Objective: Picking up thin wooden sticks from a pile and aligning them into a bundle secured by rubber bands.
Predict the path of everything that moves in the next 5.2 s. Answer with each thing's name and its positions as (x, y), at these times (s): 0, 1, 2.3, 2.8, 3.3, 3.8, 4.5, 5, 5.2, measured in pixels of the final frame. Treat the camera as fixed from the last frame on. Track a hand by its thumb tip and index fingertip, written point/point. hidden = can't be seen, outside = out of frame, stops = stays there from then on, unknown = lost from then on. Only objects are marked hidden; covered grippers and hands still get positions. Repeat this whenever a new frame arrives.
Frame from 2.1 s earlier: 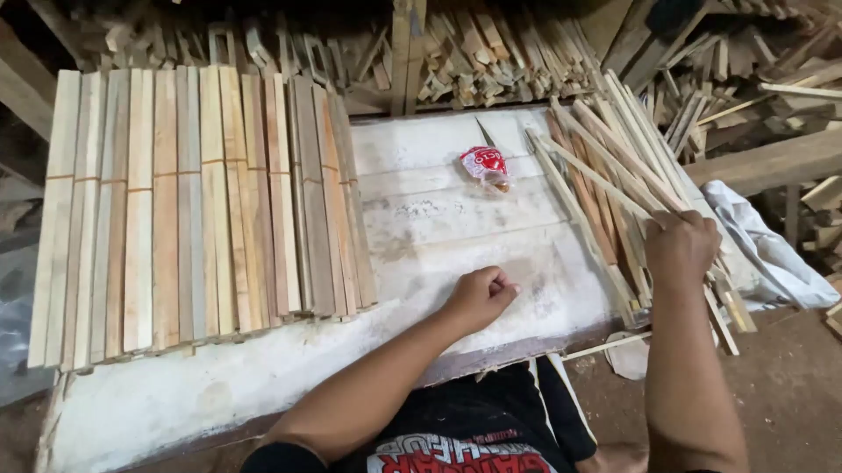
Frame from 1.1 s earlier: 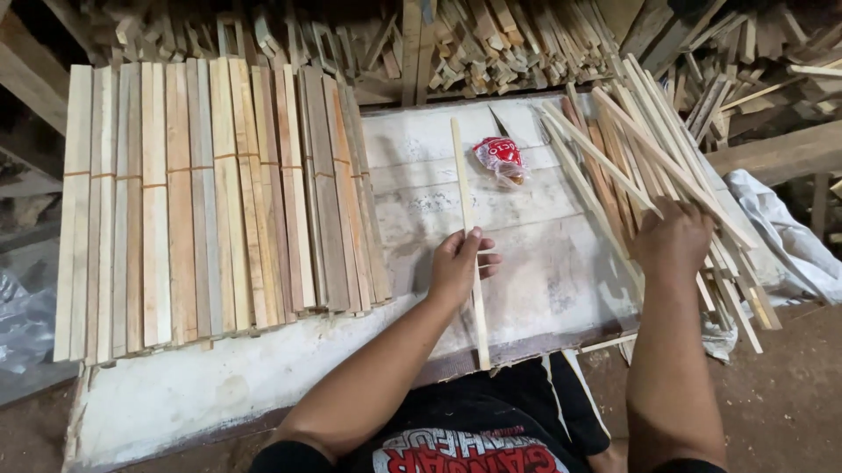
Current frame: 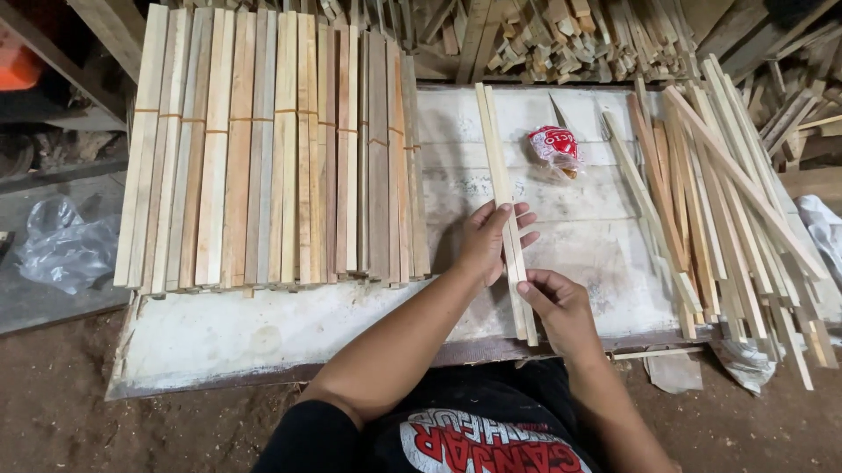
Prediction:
pale wooden stick bundle: (507, 217) (501, 199) (487, 237) (498, 267) (497, 271) (500, 271) (499, 274) (512, 276) (512, 275)
orange rubber band: hidden hidden hidden hidden (567, 180) (528, 201) (537, 209) (581, 144) (571, 156)
left hand: (512, 205)/(513, 198) (508, 193)/(522, 204) (460, 183)/(480, 190) (479, 199)/(493, 210) (482, 200)/(494, 211) (515, 202)/(501, 215) (526, 218)/(523, 224) (545, 231)/(548, 253) (546, 230)/(547, 251)
right hand: (515, 282)/(514, 275) (505, 294)/(493, 298) (542, 289)/(526, 298) (572, 181)/(563, 178) (568, 189)/(569, 190) (540, 209)/(534, 209) (542, 212)/(543, 185) (583, 132)/(590, 110) (558, 145)/(557, 141)

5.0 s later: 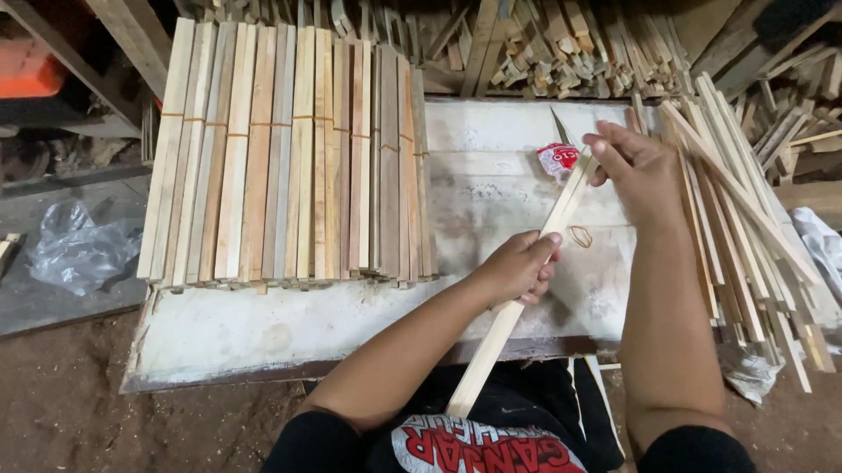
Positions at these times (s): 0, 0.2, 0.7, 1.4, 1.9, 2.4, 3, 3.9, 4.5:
pale wooden stick bundle: (524, 281) (524, 280) (505, 268) (507, 281) (515, 286) (511, 286) (580, 220) stops
orange rubber band: (591, 155) (581, 166) (555, 166) (524, 166) (540, 178) (528, 193) hidden hidden (591, 206)
left hand: (557, 237)/(559, 259) (557, 237)/(558, 257) (521, 207)/(529, 223) (522, 216)/(530, 233) (535, 226)/(542, 242) (530, 225)/(536, 242) (552, 262)/(554, 280) (559, 261)/(557, 277) (560, 264)/(560, 281)
right hand: (593, 143)/(599, 122) (569, 156)/(567, 151) (614, 192)/(605, 171) (514, 141)/(539, 102) (520, 156)/(520, 155) (555, 152)/(512, 171) (636, 140)/(617, 143) (611, 175)/(583, 184) (640, 173)/(593, 164)

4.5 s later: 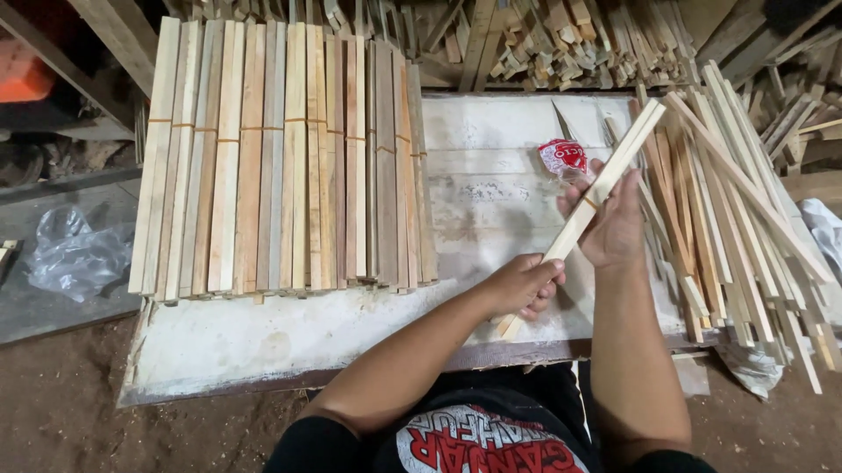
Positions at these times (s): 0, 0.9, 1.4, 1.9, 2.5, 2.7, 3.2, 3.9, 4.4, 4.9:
pale wooden stick bundle: (580, 219) (566, 223) (445, 185) (337, 160) (343, 150) stops
orange rubber band: (591, 202) (573, 198) (449, 148) (333, 122) (342, 125) stops
left hand: (559, 264)/(560, 281) (554, 263)/(553, 283) (415, 329)/(416, 336) (334, 285)/(333, 298) (305, 331)/(301, 358) (294, 342)/(298, 364) (294, 344)/(297, 360) (295, 345)/(299, 362) (295, 346)/(304, 367) (290, 346)/(298, 369)
right hand: (641, 170)/(593, 160) (582, 190)/(584, 199) (453, 138)/(454, 136) (331, 131)/(330, 118) (323, 281)/(303, 194) (330, 294)/(298, 248) (323, 301)/(302, 248) (429, 320)/(437, 258) (482, 328)/(486, 302) (672, 249)/(703, 234)

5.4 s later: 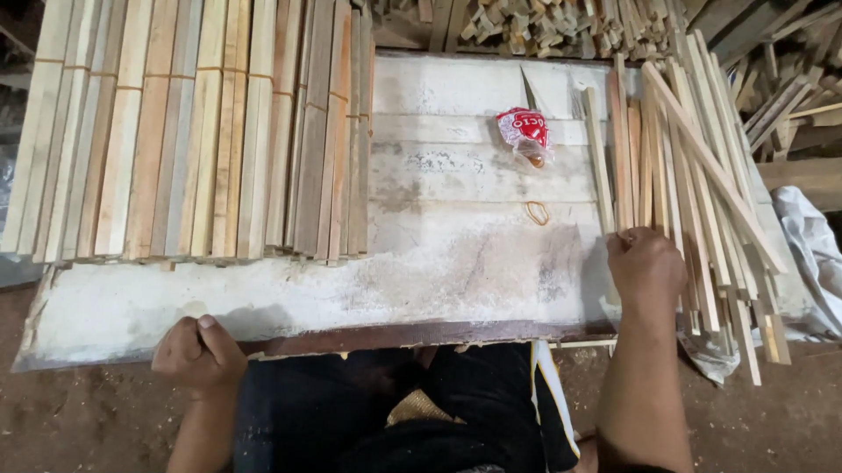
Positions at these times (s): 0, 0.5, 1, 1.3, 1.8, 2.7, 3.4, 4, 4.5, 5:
pale and orange stick pair: (612, 164) (621, 180) (615, 176) (613, 177) (490, 150) (444, 190) (449, 196) (458, 213) (458, 223) (430, 218)
orange rubber band: (537, 213) (537, 213) (537, 213) (537, 213) (537, 213) (537, 213) (537, 213) (537, 213) (537, 213) (510, 223)
left hand: (196, 318)/(213, 344) (380, 332)/(366, 354) (392, 315)/(378, 342) (393, 318)/(376, 343) (468, 257)/(460, 231) (462, 225)/(457, 226) (442, 219)/(451, 221) (442, 248)/(451, 248) (441, 251)/(450, 253) (428, 240)/(437, 241)
right hand: (614, 236)/(624, 241) (612, 258)/(612, 264) (598, 263)/(615, 261) (601, 265)/(617, 263) (485, 253)/(499, 240) (453, 272)/(453, 267) (464, 251)/(467, 249) (538, 66)/(512, 66) (536, 93)/(532, 86) (520, 230)/(522, 227)

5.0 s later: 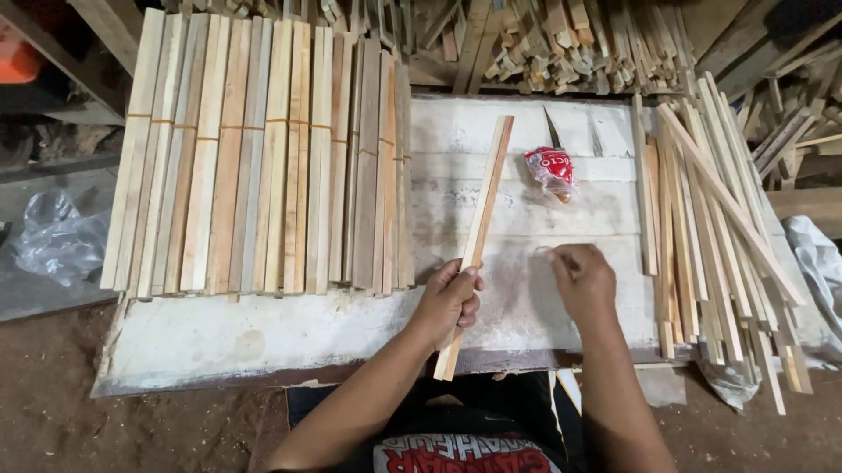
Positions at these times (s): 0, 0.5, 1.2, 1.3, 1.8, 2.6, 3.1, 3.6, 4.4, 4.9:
pale and orange stick pair: (475, 247) (470, 249) (491, 275) (493, 286) (482, 284) (490, 282) (499, 286) (490, 284) (495, 293) (492, 282)
orange rubber band: (546, 251) (492, 286) (563, 220) (561, 217) (545, 200) (533, 196) (554, 206) (538, 228) (512, 266) hidden
left hand: (476, 268)/(482, 268) (483, 284)/(478, 294) (465, 303)/(471, 332) (464, 312)/(466, 340) (459, 310)/(462, 339) (470, 311)/(478, 338) (483, 319)/(477, 343) (475, 314)/(479, 340) stops
right hand: (555, 258)/(556, 254) (498, 282)/(493, 292) (572, 216)/(577, 198) (588, 201)/(593, 181) (550, 215)/(561, 174) (555, 183)/(597, 167) (557, 169)/(558, 149) (524, 213)/(503, 223) (574, 178)/(548, 184) (498, 236)/(489, 257)

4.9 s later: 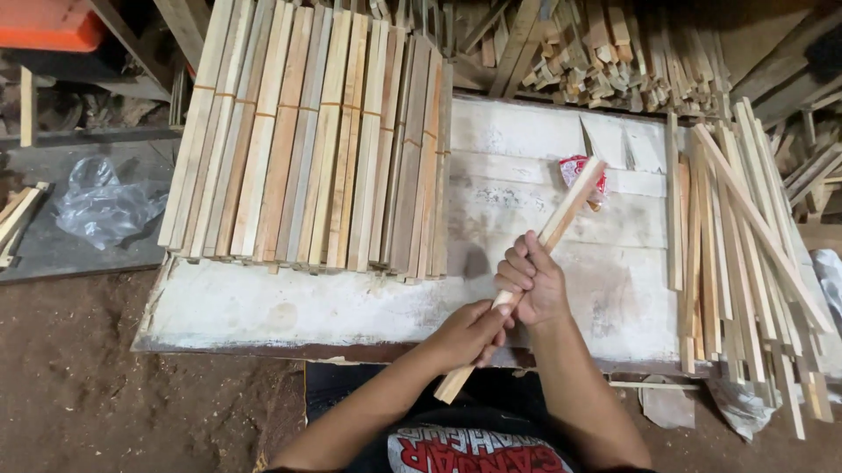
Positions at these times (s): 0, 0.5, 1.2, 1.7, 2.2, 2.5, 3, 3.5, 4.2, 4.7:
pale and orange stick pair: (522, 279) (556, 248) (436, 153) (394, 146) stops
pinkish wooden stick: (766, 229) (766, 229) (766, 229) (766, 229) (766, 229) (766, 229) (786, 219) (741, 199) (633, 227) (593, 226)
yellowish wooden stick: hidden hidden hidden hidden hidden hidden hidden (738, 230) (720, 236) (579, 210)
orange rubber band: hidden hidden (435, 141) (398, 124) (397, 133) stops
left hand: (508, 304)/(509, 331) (498, 323)/(497, 346) (410, 296)/(416, 310) (384, 260)/(394, 291) (403, 278)/(405, 300) (470, 306)/(441, 335) (602, 303)/(585, 316) (597, 299)/(600, 284) (553, 254)/(549, 252) (546, 246)/(539, 247)
right hand: (533, 233)/(523, 253) (558, 222)/(551, 240) (434, 128)/(437, 130) (401, 121)/(402, 106) (432, 146)/(429, 131) (617, 230)/(627, 220) (807, 297)/(824, 298) (640, 310)/(640, 303) (688, 329)/(698, 328) (595, 311)/(593, 308)

